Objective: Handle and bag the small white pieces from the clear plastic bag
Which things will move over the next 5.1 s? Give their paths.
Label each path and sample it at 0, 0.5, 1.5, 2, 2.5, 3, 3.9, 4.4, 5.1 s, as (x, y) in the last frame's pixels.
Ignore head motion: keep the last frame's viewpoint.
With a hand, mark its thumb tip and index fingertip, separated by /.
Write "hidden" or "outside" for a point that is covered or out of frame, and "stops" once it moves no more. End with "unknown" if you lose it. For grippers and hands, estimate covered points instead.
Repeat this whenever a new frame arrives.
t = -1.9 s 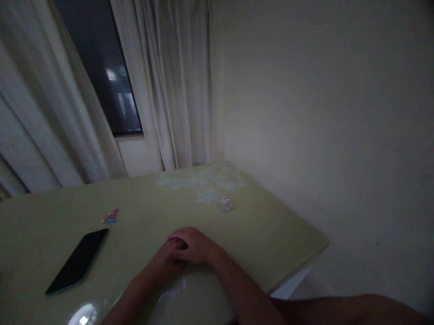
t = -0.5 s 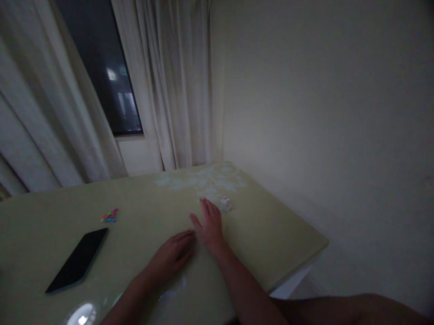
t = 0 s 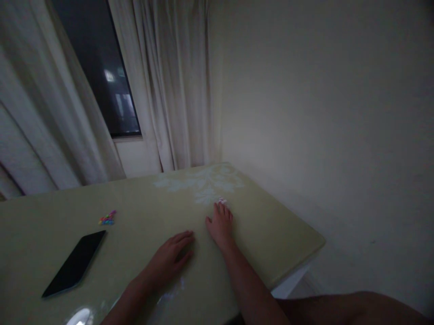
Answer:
small clear plastic bag: (222, 202) (180, 231) (178, 233) (178, 233) (178, 233) (178, 232) (181, 229) stops
left hand: (190, 252)/(196, 238) (181, 243)/(180, 225) (180, 241)/(177, 225) (179, 243)/(177, 225) (181, 242)/(178, 226) (180, 244)/(178, 226) (181, 243)/(180, 222) (183, 244)/(180, 226) (182, 247)/(181, 226)
right hand: (209, 217)/(214, 204) (175, 234)/(173, 229) (180, 232)/(178, 226) (181, 231)/(179, 226) (181, 233)/(178, 226) (181, 232)/(178, 224) (181, 231)/(179, 221) (181, 231)/(178, 222) (179, 234)/(178, 223)

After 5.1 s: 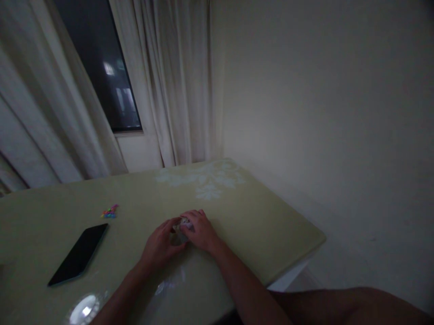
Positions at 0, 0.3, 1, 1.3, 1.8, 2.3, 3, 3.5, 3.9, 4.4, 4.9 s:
left hand: (183, 241)/(182, 221) (181, 235)/(177, 216) (174, 231)/(174, 212) (175, 233)/(175, 214) (176, 239)/(178, 221) (177, 240)/(178, 222) (176, 241)/(178, 221) (176, 241)/(179, 221) (177, 242)/(178, 221) stops
right hand: (180, 229)/(179, 218) (176, 240)/(180, 213) (182, 233)/(181, 212) (181, 233)/(182, 212) (181, 237)/(182, 217) (182, 239)/(182, 220) (182, 240)/(182, 221) (182, 240)/(182, 221) (182, 241)/(183, 221) (181, 237)/(182, 217) (179, 244)/(182, 222)

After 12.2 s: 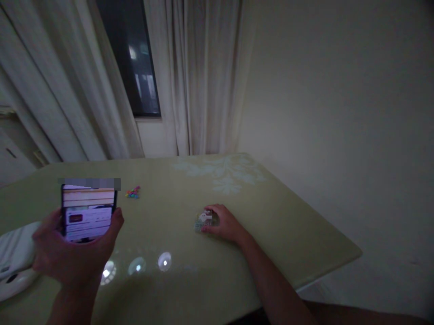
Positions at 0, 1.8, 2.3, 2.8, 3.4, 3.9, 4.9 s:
black smartphone: (88, 213) (90, 210) (123, 212) (120, 219) (115, 228) stops
left hand: (119, 212)/(56, 207) (117, 208)/(69, 205) (130, 214)/(112, 215) unknown
right hand: (201, 231)/(204, 209) (200, 232)/(203, 209) (199, 233)/(203, 209) (198, 236)/(202, 209) (207, 240)/(204, 210) (207, 239)/(205, 209) (207, 220)/(205, 208)

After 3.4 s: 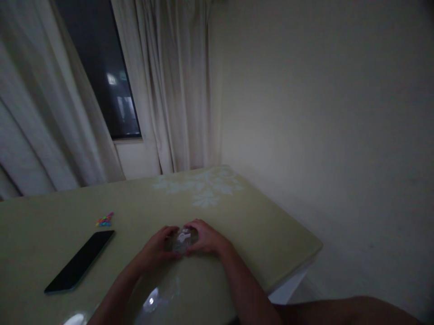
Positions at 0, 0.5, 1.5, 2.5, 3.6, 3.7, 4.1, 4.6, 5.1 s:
small clear plastic bag: (182, 238) (182, 237) (185, 229) (195, 216) (188, 225) stops
left hand: (178, 253)/(180, 231) (180, 252)/(179, 228) (171, 235)/(186, 220) (187, 240)/(185, 219) (190, 244)/(195, 239) (191, 245)/(197, 240) (186, 241)/(191, 238) (187, 238)/(188, 234) (189, 239)/(189, 234)
right hand: (185, 258)/(183, 227) (185, 256)/(183, 226) (186, 237)/(184, 225) (199, 210)/(200, 209) (194, 246)/(193, 232) (194, 245)/(192, 236) (199, 235)/(195, 235) (201, 230)/(197, 228) (192, 235)/(191, 235)

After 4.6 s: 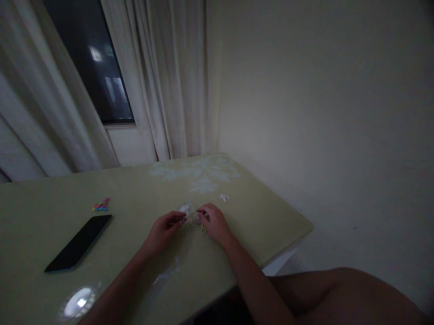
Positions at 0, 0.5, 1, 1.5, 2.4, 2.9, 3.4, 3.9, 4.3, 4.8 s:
left hand: (186, 221)/(186, 217) (188, 222)/(188, 218) (185, 220)/(187, 216) (187, 222)/(190, 217) (179, 214)/(182, 209) (180, 216)/(182, 212) (178, 215)/(182, 210) (182, 217)/(183, 214) (182, 218)/(183, 215) (185, 222)/(192, 219)
right hand: (199, 214)/(195, 213) (190, 219)/(189, 218) (188, 221)/(189, 221) (188, 221)/(187, 220) (189, 223)/(189, 221) (191, 227)/(190, 225) (193, 224)/(192, 224) (192, 224)/(190, 222) (193, 219)/(190, 218) (190, 220)/(186, 220)

